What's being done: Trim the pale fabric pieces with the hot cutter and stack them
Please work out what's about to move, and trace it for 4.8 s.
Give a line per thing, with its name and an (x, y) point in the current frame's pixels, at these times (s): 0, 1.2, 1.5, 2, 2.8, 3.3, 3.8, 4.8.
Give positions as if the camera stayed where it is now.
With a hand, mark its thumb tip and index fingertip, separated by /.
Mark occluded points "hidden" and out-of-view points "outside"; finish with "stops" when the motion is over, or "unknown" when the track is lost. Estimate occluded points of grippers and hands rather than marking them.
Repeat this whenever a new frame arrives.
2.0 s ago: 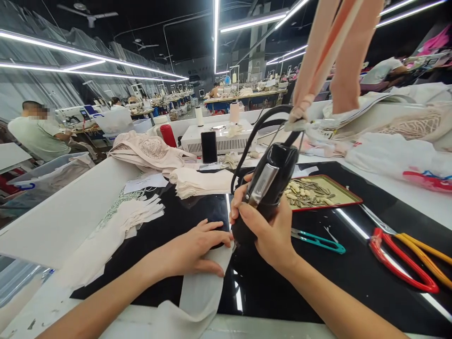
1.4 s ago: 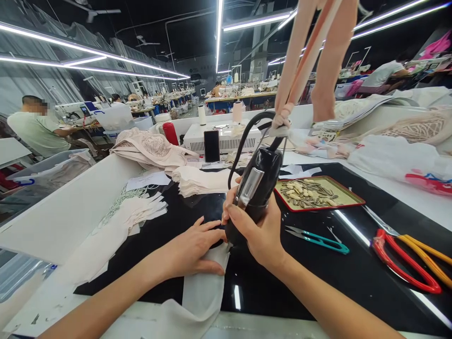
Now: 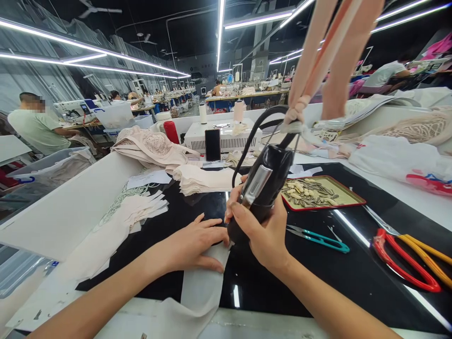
black hot cutter: (261, 188) (268, 197) (263, 202) (273, 193) (281, 190) (291, 201) (249, 174) (244, 175)
pale fabric piece: (198, 295) (198, 295) (198, 295) (196, 297) (203, 278) (205, 284) (208, 286) (210, 284)
left hand: (223, 275)/(229, 252) (221, 276)/(233, 251) (223, 276)/(236, 244) (213, 261)/(215, 254) (204, 246)/(218, 248) (216, 245)/(222, 248) (214, 249)/(225, 247) (212, 250)/(223, 249)
right hand: (226, 202)/(241, 188) (230, 209)/(243, 197) (227, 215)/(240, 202) (238, 204)/(251, 186) (245, 207)/(255, 186) (261, 213)/(268, 193) (224, 185)/(236, 169) (220, 186)/(232, 172)

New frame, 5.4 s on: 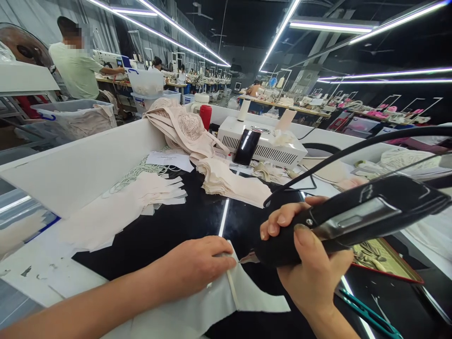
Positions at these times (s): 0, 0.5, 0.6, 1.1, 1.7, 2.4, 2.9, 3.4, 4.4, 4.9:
black hot cutter: (347, 219) (401, 243) (408, 249) (383, 242) (345, 225) (354, 230) (376, 236) (381, 247) (378, 240) (363, 233)
pale fabric piece: (212, 301) (234, 299) (241, 297) (238, 284) (244, 288) (242, 286) (237, 278) (193, 254) (192, 270) (192, 271)
left hand: (221, 262)/(234, 267) (241, 278)/(247, 282) (244, 280)/(249, 284) (230, 278)/(239, 278) (232, 281)/(241, 285) (229, 279)/(240, 282) (229, 274)/(238, 276) (237, 277)/(246, 279) (238, 290)/(252, 294) (241, 290)/(253, 294)
right hand: (294, 219)/(310, 203) (342, 245)/(355, 223) (347, 250)/(358, 228) (338, 251)/(345, 226) (311, 234)/(318, 209) (310, 234)/(321, 213) (328, 236)/(339, 218) (327, 248)/(340, 227) (325, 245)/(337, 224) (313, 239)/(327, 218)

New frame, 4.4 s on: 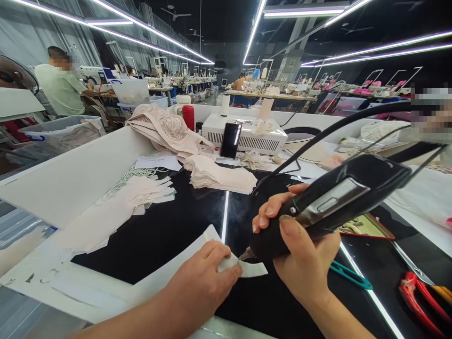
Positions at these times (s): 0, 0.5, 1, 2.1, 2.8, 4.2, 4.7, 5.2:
black hot cutter: (328, 202) (313, 199) (308, 198) (363, 222) stops
pale fabric piece: (185, 259) (183, 260) (182, 260) (192, 291) (210, 206) (218, 177) (223, 179) (223, 179)
pale fabric piece: hidden hidden hidden hidden hidden hidden (133, 206) (123, 211)
left hand: (228, 270)/(241, 272) (230, 269)/(241, 271) (231, 270)/(241, 269) (222, 235)/(219, 241) (198, 183)/(197, 176) (158, 166)/(155, 166) (139, 189)/(135, 185) (150, 185)/(149, 186)
right hand: (276, 211)/(290, 193) (268, 208)/(283, 190) (263, 204)/(278, 187) (256, 268)/(251, 272) (219, 197)/(211, 193) (237, 176)/(232, 175) (222, 196)/(218, 195) (201, 211)/(198, 207)

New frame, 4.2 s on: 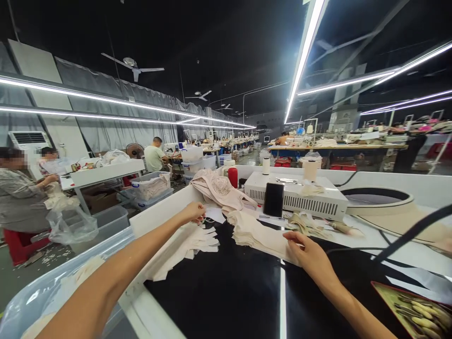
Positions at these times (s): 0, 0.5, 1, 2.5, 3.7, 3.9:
pale fabric piece: hidden (182, 247) (179, 249) (226, 309) (226, 317) (227, 320)
left hand: (208, 214)/(205, 214) (190, 232)/(187, 228) (201, 231)/(200, 231) (242, 276)/(233, 290) (244, 284)/(240, 297) (243, 285)/(239, 296)
right hand: (287, 239)/(281, 237) (267, 259)/(264, 258) (244, 269)/(241, 266) (230, 323)/outside (233, 338)/outside outside

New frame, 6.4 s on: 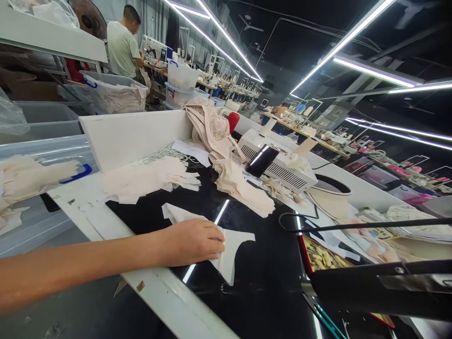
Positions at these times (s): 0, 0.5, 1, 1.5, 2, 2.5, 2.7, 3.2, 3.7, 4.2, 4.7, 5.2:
black hot cutter: (385, 287) (385, 287) (380, 293) (374, 301) (342, 291) (333, 288) (332, 288) (329, 288) (327, 288) (325, 289) (325, 289) (330, 290)
pale fabric piece: (215, 241) (218, 242) (209, 237) (210, 236) (209, 236) (209, 233) stops
left hand: (219, 256)/(222, 254) (220, 260)/(222, 265) (225, 278)/(217, 292) (224, 285)/(217, 294) (227, 283)/(226, 293) (232, 279)/(228, 287) (233, 283)/(226, 285) (230, 274)/(230, 285) (225, 273)/(230, 282) (223, 276)/(224, 288) stops

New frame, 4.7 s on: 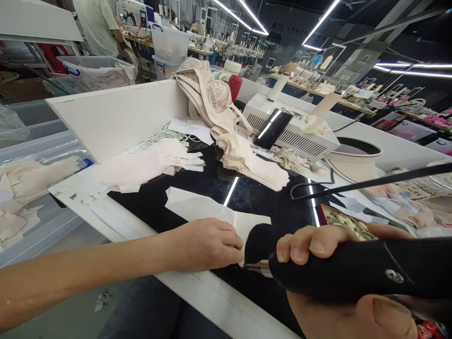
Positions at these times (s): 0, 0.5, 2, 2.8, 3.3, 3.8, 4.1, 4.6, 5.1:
black hot cutter: (367, 269) (372, 268) (370, 258) (362, 196) (373, 198) (393, 198) (393, 193) (398, 186) (393, 185)
pale fabric piece: (215, 213) (214, 213) (213, 212) (222, 225) (222, 225) (222, 225) (222, 225) (210, 214) (204, 210)
left hand: (236, 252)/(236, 263) (237, 254)/(237, 262) (235, 253)/(242, 254) (307, 326)/(327, 317) (313, 338)/(330, 322) unknown
right hand: (382, 290)/(375, 233) (376, 284)/(370, 230) (349, 265)/(358, 223) (308, 191)/(335, 195) (329, 193)/(353, 195) (335, 192)/(348, 196) (333, 185)/(352, 188) (344, 175)/(364, 177) (343, 179)/(365, 173)

